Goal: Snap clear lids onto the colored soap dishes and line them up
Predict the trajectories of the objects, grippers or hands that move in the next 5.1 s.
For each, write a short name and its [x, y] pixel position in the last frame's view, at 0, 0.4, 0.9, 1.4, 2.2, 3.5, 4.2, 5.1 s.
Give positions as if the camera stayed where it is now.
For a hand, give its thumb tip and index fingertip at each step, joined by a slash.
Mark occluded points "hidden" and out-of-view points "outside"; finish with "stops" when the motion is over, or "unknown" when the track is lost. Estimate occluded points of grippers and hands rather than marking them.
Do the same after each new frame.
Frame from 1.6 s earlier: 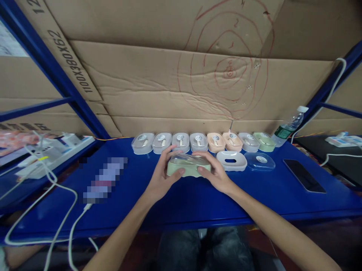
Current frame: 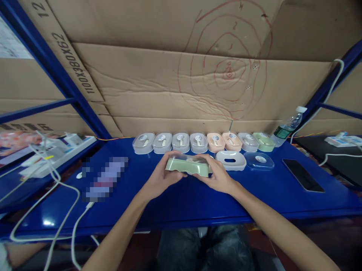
green soap dish with clear lid: [188, 166] [182, 174] [159, 170] [161, 165] stops
gray slotted soap dish shell: [231, 160] [231, 160] [231, 160] [229, 162] [228, 158] [211, 167] [209, 163] [206, 164]
cream soap dish tray: hidden [200, 160] [200, 160] [200, 160] [207, 166] [211, 164] [210, 161] hidden
clear lid with round sticker: [259, 160] [259, 160] [259, 160] [259, 160] [259, 160] [259, 160] [256, 160] [207, 159]
left hand: [183, 172]/[182, 155] [173, 179]/[176, 160] [146, 179]/[156, 161] [155, 179]/[157, 162] [199, 180]/[203, 157] [209, 167]/[208, 159] [204, 156]/[202, 148] [199, 149]/[207, 153]
right hand: [194, 175]/[193, 158] [194, 179]/[187, 161] [205, 174]/[202, 152] [231, 174]/[227, 165] [227, 170]/[230, 153] [212, 183]/[211, 159] [249, 168]/[250, 153] [198, 175]/[201, 151]

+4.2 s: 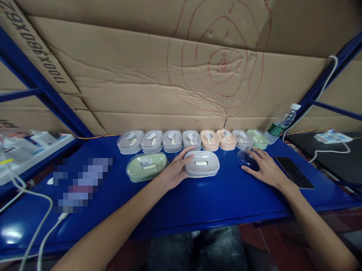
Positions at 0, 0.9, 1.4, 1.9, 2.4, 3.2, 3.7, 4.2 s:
green soap dish with clear lid: [147, 166] [147, 166] [147, 166] [147, 166] [147, 166] [147, 166] [155, 170] [242, 172]
gray slotted soap dish shell: [201, 164] [199, 165] [198, 166] [199, 166] [199, 166] [213, 171] [261, 168] [259, 163]
clear lid with round sticker: [250, 158] [199, 161] [200, 162] [200, 162] [201, 162] [214, 167] [262, 165] [260, 160]
left hand: [197, 155]/[195, 147] [191, 148]/[200, 152] [198, 159]/[199, 152] [199, 160]/[198, 151] [199, 159]/[199, 149] [194, 156]/[191, 145] [155, 182]/[155, 166] [248, 184]/[247, 163]
right hand: [243, 166]/[244, 151] [191, 176]/[193, 150] [194, 172]/[194, 151] [204, 154]/[203, 152] [207, 150]/[202, 152] [215, 185]/[210, 155] [255, 174]/[268, 157] [261, 169]/[265, 156]

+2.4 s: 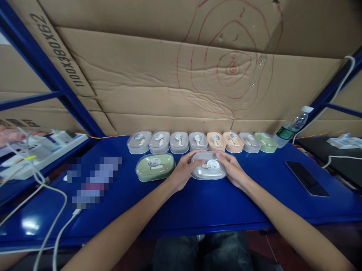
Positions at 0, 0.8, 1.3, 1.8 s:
green soap dish with clear lid: [155, 166] [155, 166] [163, 170] [251, 176]
gray slotted soap dish shell: [208, 168] [221, 174] [270, 172] [268, 167]
clear lid with round sticker: [209, 164] [222, 170] [271, 169] [269, 164]
left hand: [207, 161]/[206, 151] [202, 158]/[199, 147] [163, 182]/[163, 166] [257, 189]/[256, 167]
right hand: [215, 153]/[209, 154] [222, 188]/[218, 157] [264, 178]/[278, 161] [271, 173]/[274, 160]

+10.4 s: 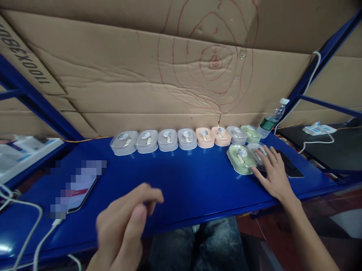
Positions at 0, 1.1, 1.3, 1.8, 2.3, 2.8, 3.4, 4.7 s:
gray slotted soap dish shell: [124, 143] [127, 141] [125, 143] [121, 142] [180, 169] [184, 173] [176, 172] [205, 143]
clear lid with round sticker: [124, 139] [127, 138] [125, 140] [121, 139] [180, 165] [184, 169] [210, 155] [205, 159]
cream soap dish tray: hidden hidden hidden hidden [179, 169] [185, 173] [176, 172] [183, 176]
right hand: [253, 167]/[257, 150] [246, 169]/[243, 154] [250, 165]/[248, 152] [248, 165]/[248, 151] [219, 173]/[219, 147] [187, 186]/[181, 160] [210, 164]/[207, 148] [215, 136]/[199, 140]

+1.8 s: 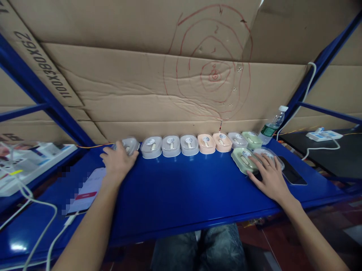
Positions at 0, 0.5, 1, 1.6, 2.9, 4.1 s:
gray slotted soap dish shell: [128, 148] [181, 174] [186, 177] [178, 177] [206, 149] [181, 163]
clear lid with round sticker: [128, 145] [181, 170] [185, 174] [210, 161] [205, 165] [205, 165]
cream soap dish tray: hidden [181, 173] [187, 178] [178, 177] [185, 181] [186, 188]
left hand: [139, 149]/[124, 146] [176, 184]/[183, 163] [182, 191]/[183, 160] [173, 193]/[178, 167] [179, 197]/[177, 154] [171, 171]/[175, 161]
right hand: [249, 170]/[248, 156] [219, 179]/[218, 153] [188, 191]/[183, 165] [210, 169]/[208, 153] [215, 142]/[200, 146] [180, 173]/[177, 160]

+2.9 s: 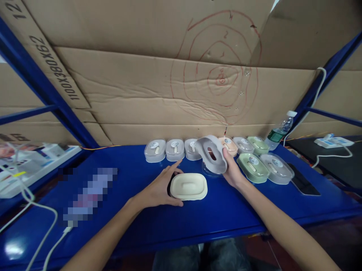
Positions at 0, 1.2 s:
gray slotted soap dish shell: [212, 154] [185, 168]
cream soap dish tray: [189, 187] [190, 194]
left hand: [183, 204]/[182, 159] [176, 176]/[180, 166]
right hand: [222, 148]/[206, 150] [184, 178]/[182, 165]

